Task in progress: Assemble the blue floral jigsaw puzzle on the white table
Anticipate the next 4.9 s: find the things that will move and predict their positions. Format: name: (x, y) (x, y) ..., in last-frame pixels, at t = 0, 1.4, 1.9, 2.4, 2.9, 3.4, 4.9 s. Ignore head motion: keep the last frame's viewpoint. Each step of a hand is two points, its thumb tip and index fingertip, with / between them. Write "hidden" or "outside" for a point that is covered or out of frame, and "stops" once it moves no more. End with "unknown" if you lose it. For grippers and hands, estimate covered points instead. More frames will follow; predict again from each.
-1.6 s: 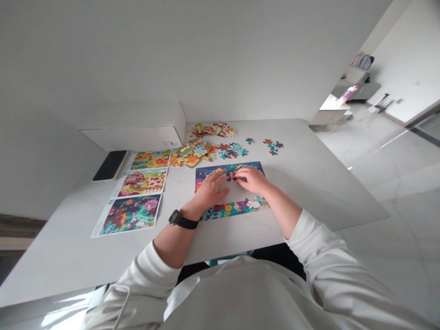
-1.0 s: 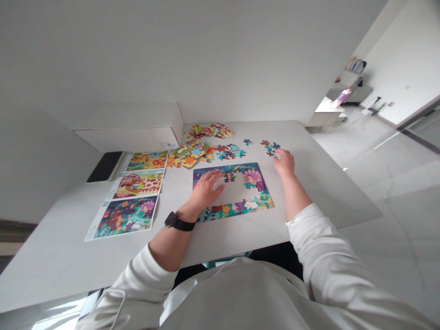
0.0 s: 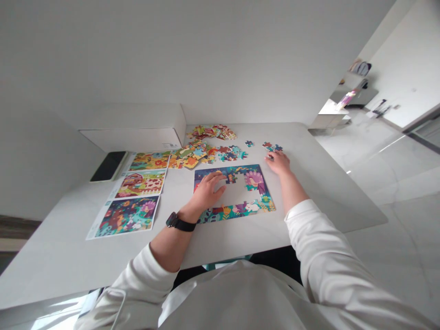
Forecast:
teal puzzle piece with white flower: (270, 156) (234, 173) (228, 178) (228, 178) (227, 186) (229, 184) (241, 196)
left hand: (223, 187)/(227, 179) (224, 177)/(224, 175) (228, 180)/(222, 184) (227, 179)/(221, 183) (228, 181)/(225, 184) (229, 184)/(225, 184) (235, 202)/(239, 197)
right hand: (266, 158)/(266, 156) (239, 172)/(241, 170) (234, 181)/(235, 179) (234, 177)/(234, 174) (230, 189)/(229, 181) (231, 186)/(233, 179) (243, 196)/(242, 192)

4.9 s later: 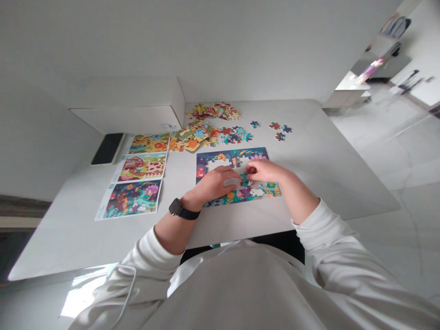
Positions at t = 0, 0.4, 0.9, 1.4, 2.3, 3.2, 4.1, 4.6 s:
teal puzzle piece with white flower: (245, 181) (245, 181) (239, 181) stops
bunch of teal and navy puzzle pieces: (241, 134) (241, 134) (241, 134) (241, 134) (241, 134) (241, 134) (232, 136) (243, 136)
left hand: (238, 186)/(243, 181) (238, 189)/(243, 182) (234, 180)/(238, 178) (234, 185)/(238, 181) (238, 188)/(235, 183) (225, 167)/(222, 172) (217, 160)/(218, 163) (217, 159)/(218, 162)
right hand: (247, 180)/(246, 176) (247, 178)/(244, 175) (240, 180)/(239, 177) (241, 181)/(237, 179) (241, 187)/(238, 181) (257, 148)/(257, 148) (222, 143)/(223, 134) (239, 141)/(238, 135)

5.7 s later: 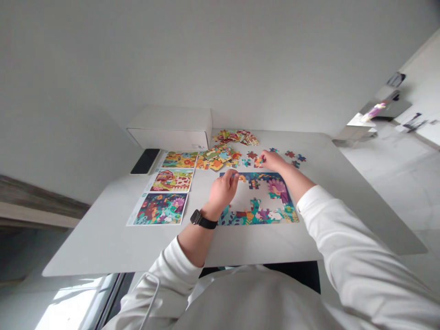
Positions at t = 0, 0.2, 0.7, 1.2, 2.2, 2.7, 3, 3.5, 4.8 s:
orange patterned puzzle piece: (258, 160) (258, 162) (247, 185) (244, 191) (245, 201) stops
left hand: (237, 176)/(237, 175) (240, 177)/(238, 175) (245, 185)/(239, 182) (247, 190)/(240, 191) (245, 198)/(242, 199) (244, 202)/(241, 201) (244, 202)/(242, 202) (243, 202)/(242, 201) (235, 185)/(236, 191)
right hand: (260, 166)/(259, 160) (259, 164)/(261, 162) (250, 184)/(252, 183) (248, 188)/(248, 188) (248, 200)/(248, 199) (248, 203)/(248, 201) (247, 203)/(248, 201) (251, 195)/(253, 196) (261, 185)/(261, 186)

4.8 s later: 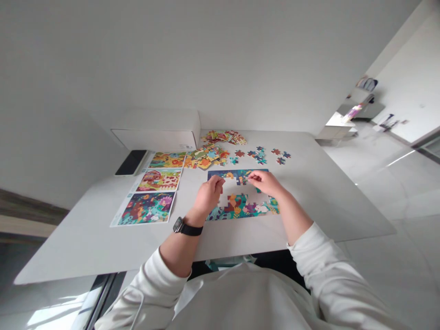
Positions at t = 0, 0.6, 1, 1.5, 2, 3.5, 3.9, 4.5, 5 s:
dark blue patterned puzzle piece: (281, 160) (281, 160) (281, 160) (281, 161) (247, 170) (242, 174) (236, 173) (227, 172) (222, 177)
left hand: (222, 181)/(223, 187) (225, 180)/(225, 187) (225, 180)/(226, 183) (220, 174)/(222, 178) (220, 174)/(221, 178) (212, 173)/(211, 176) (206, 168)/(208, 181) (219, 174)/(215, 174) (219, 179)/(216, 182)
right hand: (248, 181)/(248, 182) (291, 169)/(287, 166) (283, 165)/(283, 161) (282, 165)/(285, 162) (249, 169)/(251, 165) (244, 175)/(246, 174) unknown

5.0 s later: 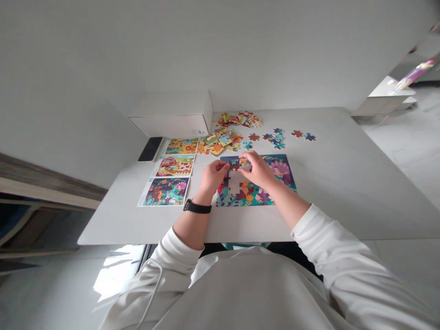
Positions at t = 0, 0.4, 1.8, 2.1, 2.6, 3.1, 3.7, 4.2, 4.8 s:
left hand: (230, 164)/(227, 168) (219, 161)/(218, 158) (225, 176)/(230, 168) (227, 176)/(229, 169) (232, 178)/(236, 169) (232, 179)/(237, 170) (230, 167)/(229, 171) (224, 164)/(223, 170) (226, 163)/(227, 166)
right hand: (239, 169)/(238, 161) (243, 168)/(239, 164) (240, 172)/(234, 170) (239, 173)/(234, 171) (238, 175)/(234, 173) (239, 172)/(236, 173) (283, 146)/(280, 147) (298, 135)/(300, 131) (292, 134)/(292, 136)

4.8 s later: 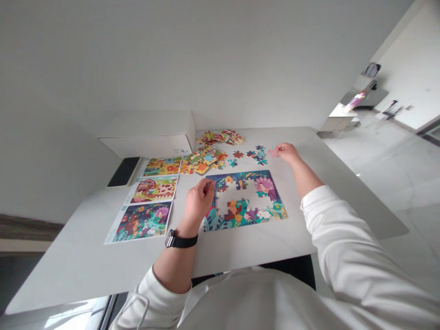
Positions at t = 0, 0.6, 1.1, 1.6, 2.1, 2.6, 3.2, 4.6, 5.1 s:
reddish-brown puzzle piece: (274, 151) (231, 189) (229, 191) (229, 193) (228, 192) (229, 195) (228, 190) (223, 195) (221, 195)
left hand: (213, 184)/(213, 187) (221, 186)/(221, 189) (225, 190)/(224, 190) (217, 182)/(216, 191) (217, 184)/(216, 188) (227, 193)/(226, 191) (227, 190)/(220, 192) (205, 189)/(207, 181) (212, 195)/(213, 184)
right hand: (272, 151)/(273, 153) (234, 188)/(235, 185) (233, 189)/(233, 190) (232, 190)/(233, 190) (232, 191)/(234, 190) (232, 191)/(230, 191) (229, 196)/(231, 192) (228, 200)/(225, 198) (226, 201)/(223, 200)

